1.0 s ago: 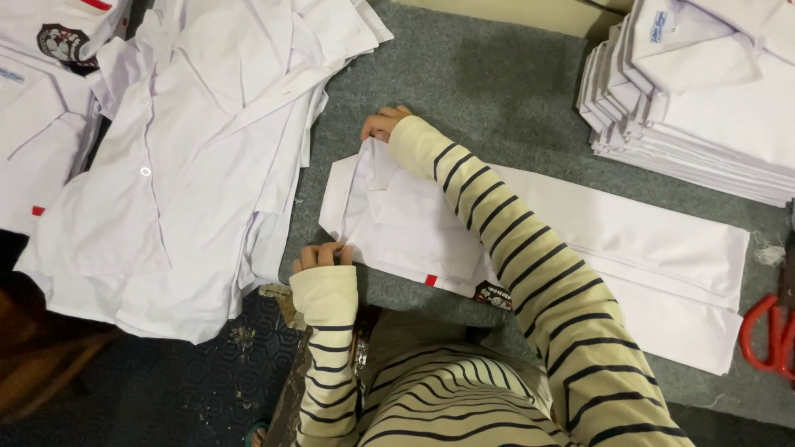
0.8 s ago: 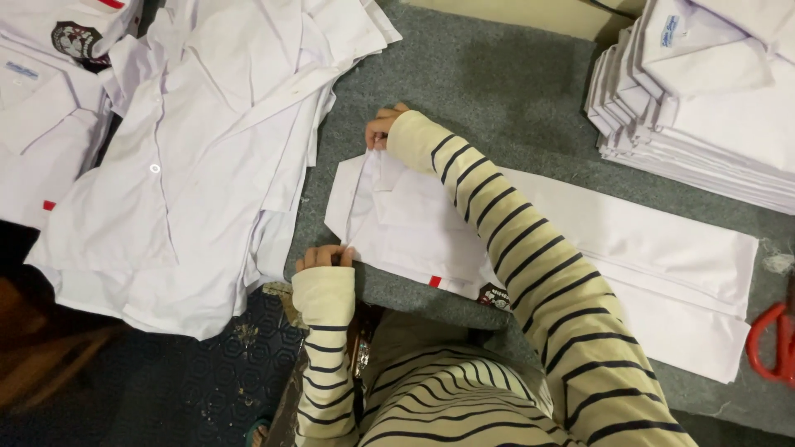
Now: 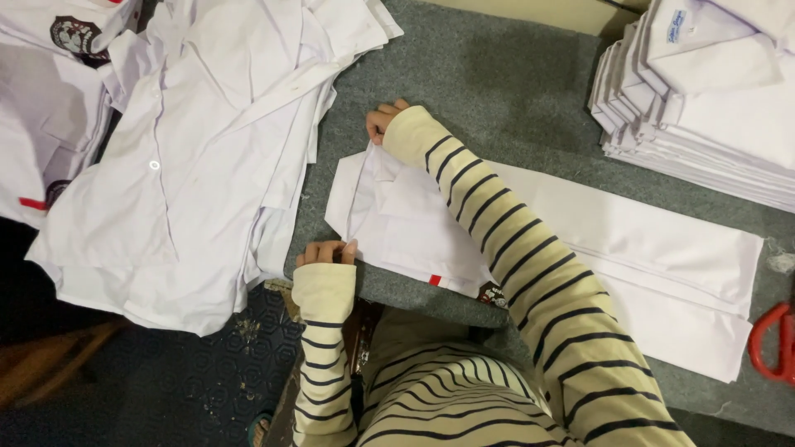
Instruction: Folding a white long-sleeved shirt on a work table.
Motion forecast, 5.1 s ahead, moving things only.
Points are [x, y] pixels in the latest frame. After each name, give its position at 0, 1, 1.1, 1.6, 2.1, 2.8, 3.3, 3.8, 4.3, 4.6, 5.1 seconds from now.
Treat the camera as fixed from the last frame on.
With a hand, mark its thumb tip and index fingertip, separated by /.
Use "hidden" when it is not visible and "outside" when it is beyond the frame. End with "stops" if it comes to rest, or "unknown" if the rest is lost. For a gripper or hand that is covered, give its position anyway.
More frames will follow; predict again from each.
white long-sleeved shirt with badge: [547, 251] [539, 251] [541, 251] [537, 252] [531, 251] [530, 251] [532, 254] [536, 254] [536, 245] [526, 244] [532, 251]
left hand: [355, 247]/[341, 250] [385, 226]/[382, 205] [386, 225]/[378, 206] [376, 223]/[375, 195] [363, 144]/[367, 132] [359, 128]/[358, 123] [375, 143]/[369, 138] [356, 225]/[351, 225] [431, 176]/[420, 148] [425, 183]/[419, 150] [426, 182]/[418, 147]
right hand: [371, 147]/[376, 136] [392, 216]/[380, 175] [398, 204]/[389, 166] [398, 199]/[387, 177] [396, 198]/[384, 175] [395, 199]/[382, 175] [394, 199]/[382, 176] [397, 203]/[384, 178] [476, 165]/[478, 140] [576, 183]/[569, 158] [768, 240]/[764, 213]

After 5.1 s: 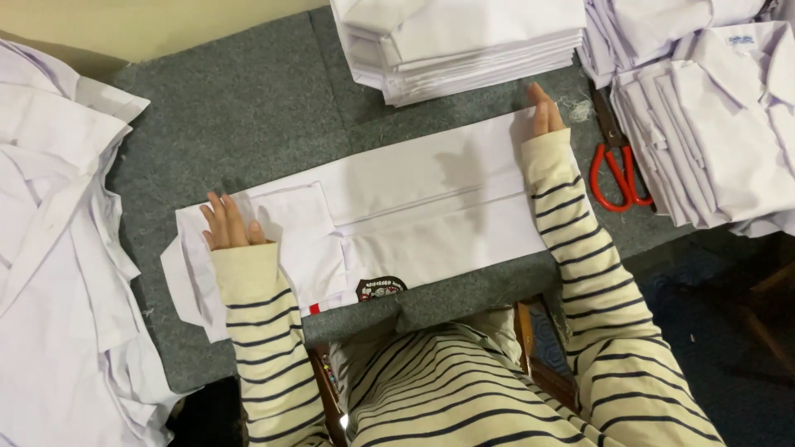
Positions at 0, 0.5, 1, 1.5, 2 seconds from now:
left hand: [255, 223]/[225, 198] [324, 254]/[300, 223] [323, 255]/[298, 225] [440, 269]/[426, 221] [538, 266]/[551, 219]
right hand: [545, 107]/[533, 84] [452, 226]/[419, 210] [618, 182]/[573, 163] [615, 224]/[610, 230] [579, 217]/[591, 218]

